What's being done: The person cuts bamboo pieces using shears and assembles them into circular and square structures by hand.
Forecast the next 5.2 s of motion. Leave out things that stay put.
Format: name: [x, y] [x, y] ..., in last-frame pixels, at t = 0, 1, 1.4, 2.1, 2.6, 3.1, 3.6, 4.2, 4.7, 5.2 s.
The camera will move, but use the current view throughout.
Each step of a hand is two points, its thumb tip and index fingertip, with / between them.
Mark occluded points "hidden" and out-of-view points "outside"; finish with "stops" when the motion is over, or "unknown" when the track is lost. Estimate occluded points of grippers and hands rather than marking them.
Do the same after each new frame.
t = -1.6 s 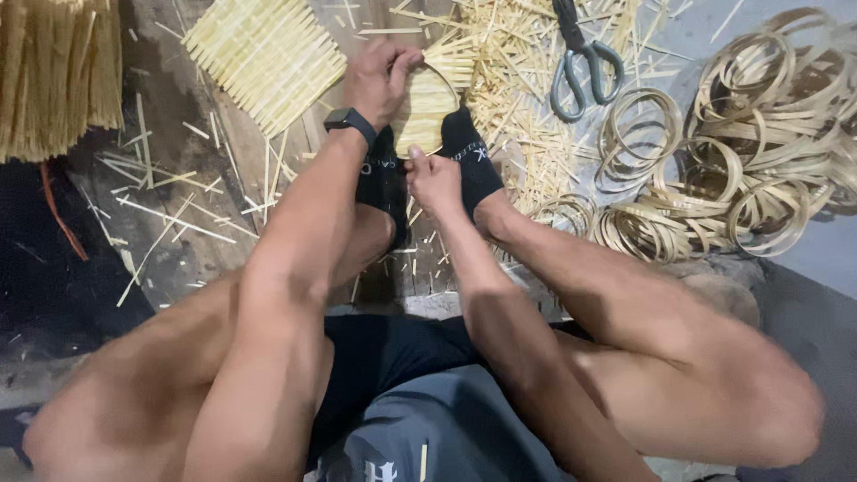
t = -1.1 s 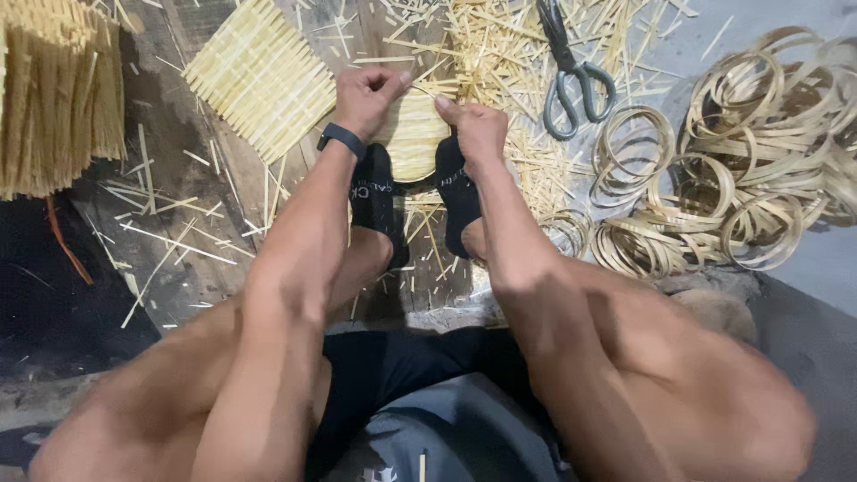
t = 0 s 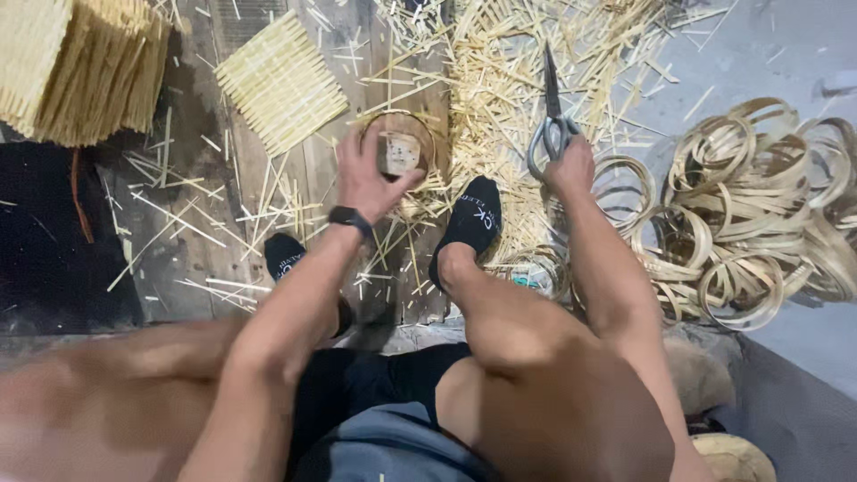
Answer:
metal shears with grey handles: [554, 118] [500, 159] [486, 147] [478, 138] [476, 137] [482, 142] [488, 140] [474, 134] [472, 134] [483, 139]
round wooden mold with block handle: [399, 150] [415, 140] [427, 144] [423, 145] [414, 140] [414, 139] [413, 139] [417, 141] [419, 148] [420, 149]
bamboo ring: [398, 147] [409, 133] [421, 136] [419, 142] [414, 136] [415, 134] [413, 133] [412, 132] [414, 138] [418, 142]
left hand: [411, 173]/[380, 130] [426, 163]/[407, 117] [432, 164]/[417, 108] [416, 163]/[417, 115] [436, 157]/[429, 118] [434, 160]/[431, 119] [434, 160]/[427, 119] [429, 160]/[409, 115] [419, 164]/[429, 123] [424, 175]/[439, 144]
right hand: [550, 166]/[571, 141] [482, 181]/[504, 194] [498, 169]/[522, 153] [493, 164]/[519, 145] [491, 162]/[516, 142] [490, 166]/[518, 148] [503, 163]/[521, 150] [487, 163]/[513, 146] [492, 159]/[511, 145] [506, 157]/[519, 146]

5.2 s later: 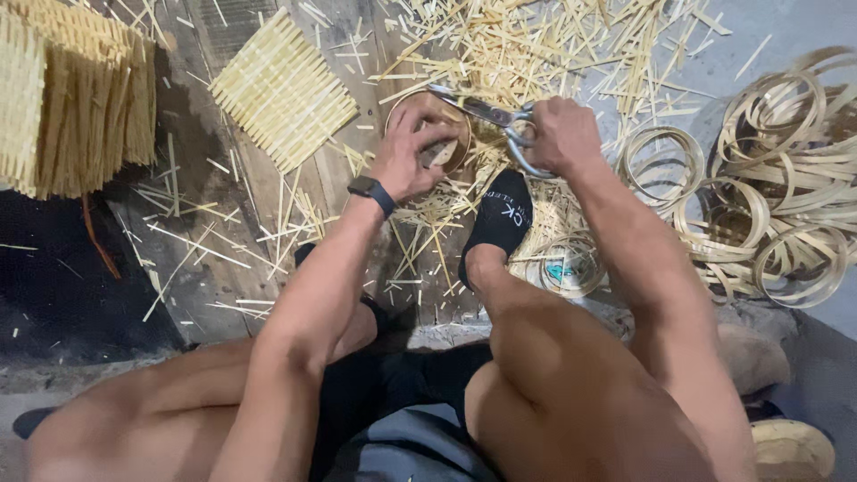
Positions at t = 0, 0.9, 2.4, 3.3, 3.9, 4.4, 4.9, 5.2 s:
metal shears with grey handles: [501, 119] [575, 82] stops
round wooden mold with block handle: [433, 135] [438, 153] [441, 132] [443, 141] [485, 138] [438, 125] [436, 119] hidden
bamboo ring: [428, 133] [440, 137] [441, 131] [432, 132] outside outside hidden hidden
woven bamboo mat: [284, 90] [284, 90] [284, 90] [284, 90] [284, 90] [284, 90] [241, 30] [429, 115]
left hand: [439, 166]/[452, 131] [427, 100]/[422, 94] [416, 155]/[423, 148] [407, 100]/[412, 124] outside [404, 114]/[389, 95] [307, 80]/[304, 65] [425, 165]/[442, 148]
right hand: [528, 134]/[543, 120] [464, 132]/[468, 132] [474, 146]/[469, 156] [446, 155]/[465, 145] [490, 135]/[493, 135] [470, 123]/[465, 114] [475, 127]/[467, 129] [487, 116]/[486, 118]

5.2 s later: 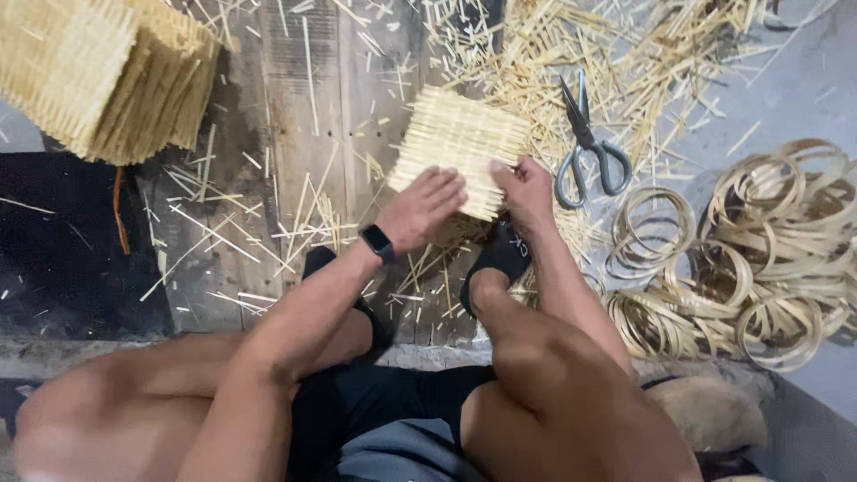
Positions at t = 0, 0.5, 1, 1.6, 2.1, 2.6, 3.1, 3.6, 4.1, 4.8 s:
bamboo ring: hidden hidden [660, 218] [524, 175] [485, 232] [471, 161] [464, 200] [473, 155] [456, 150] [452, 157]
left hand: [442, 197]/[461, 183] [414, 165]/[406, 155] [381, 152]/[362, 139] [488, 125]/[498, 132] [469, 117]/[475, 180] [410, 111]/[434, 129] [451, 137]/[430, 153] [425, 143]/[421, 134] [416, 142]/[410, 134] [411, 148]/[404, 140]
right hand: [501, 161]/[499, 163] [482, 169]/[496, 160] [625, 213]/[648, 209] [591, 185]/[582, 178] [478, 195]/[491, 186] [545, 150]/[513, 156] [516, 159]/[515, 187] [524, 152]/[531, 148] [496, 151]/[503, 142] [494, 157]/[500, 153]

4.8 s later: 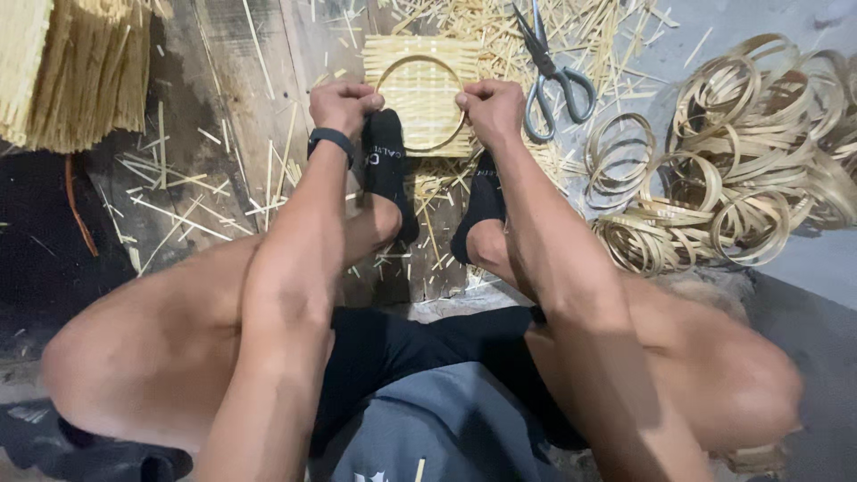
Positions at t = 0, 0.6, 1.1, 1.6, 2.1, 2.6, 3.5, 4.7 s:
metal shears with grey handles: [549, 74] [549, 74] [549, 74] [549, 74] [549, 74] [544, 68] [481, 98] [485, 87]
round wooden mold with block handle: hidden hidden hidden hidden hidden [396, 91] [424, 93] [434, 100]
woven bamboo mat: [420, 95] [420, 95] [447, 97] [441, 97] [430, 81] hidden hidden hidden
bamboo ring: [419, 103] [427, 109] [439, 105] [439, 105] [428, 86] [394, 92] [418, 93] [426, 102]
left hand: [377, 99]/[369, 93] [385, 100]/[378, 95] [439, 54]/[440, 51] [435, 47]/[428, 58] [427, 77]/[426, 42] [408, 121]/[394, 93] [445, 113]/[406, 65] [429, 127]/[436, 72]
right hand: [461, 97]/[466, 93] [468, 99]/[471, 95] [425, 144]/[422, 163] [461, 68]/[472, 92] [588, 14]/[599, 32] [538, 120]/[557, 103] [489, 124]/[511, 108] [502, 114]/[521, 94]

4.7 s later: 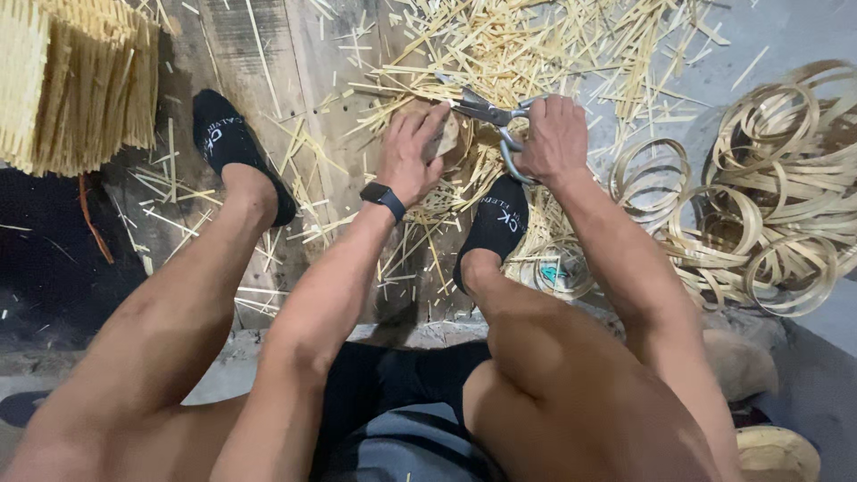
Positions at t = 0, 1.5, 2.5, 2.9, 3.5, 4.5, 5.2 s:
metal shears with grey handles: [498, 118] [510, 124] [489, 124] [505, 128] [523, 116] [580, 80] [580, 80]
round wooden mold with block handle: [439, 134] [427, 136] [439, 140] [435, 138] [437, 139] [439, 139] [439, 154]
left hand: [434, 160]/[442, 105] [436, 166]/[438, 121] [429, 157]/[429, 115] [418, 163]/[439, 117] [422, 162]/[448, 133] [402, 123]/[403, 120] [402, 157]/[403, 154]
right hand: [519, 140]/[542, 120] [526, 138]/[544, 122] [507, 142]/[534, 119] [535, 142]/[548, 129] [546, 136]/[562, 134] [474, 146]/[468, 152] [471, 148]/[469, 157]

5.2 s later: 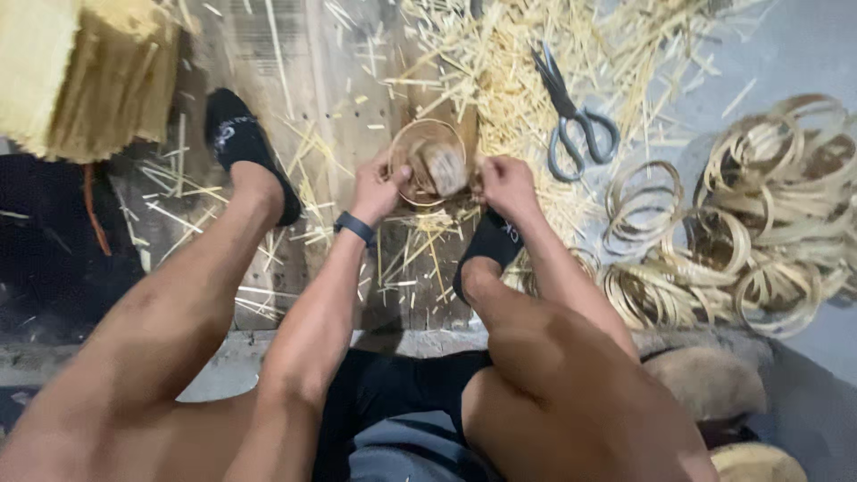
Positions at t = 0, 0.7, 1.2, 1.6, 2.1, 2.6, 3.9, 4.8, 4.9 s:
round wooden mold with block handle: [441, 169] [479, 170] [451, 145] [431, 130] [429, 131] hidden hidden hidden hidden
woven bamboo mat: hidden [393, 154] outside outside outside hidden hidden hidden hidden
bamboo ring: [428, 162] [393, 156] outside outside outside hidden hidden hidden hidden
woven bamboo mat: hidden outside outside outside outside [421, 119] stops
bamboo ring: hidden hidden hidden hidden hidden hidden [666, 189] [453, 181] [454, 176]
left hand: [406, 169]/[406, 167] [379, 114]/[372, 110] [411, 115]/[420, 129] [257, 42]/[203, 13] outside [427, 176]/[438, 163] [335, 122]/[314, 111] [429, 120]/[433, 149] [424, 111]/[434, 138]
right hand: [473, 164]/[470, 173] [478, 171]/[480, 164] [474, 154]/[463, 151] [464, 149]/[460, 153] [469, 156]/[467, 168] [486, 130]/[478, 133] [629, 219]/[636, 222] [521, 129]/[488, 147] [500, 120]/[485, 151]

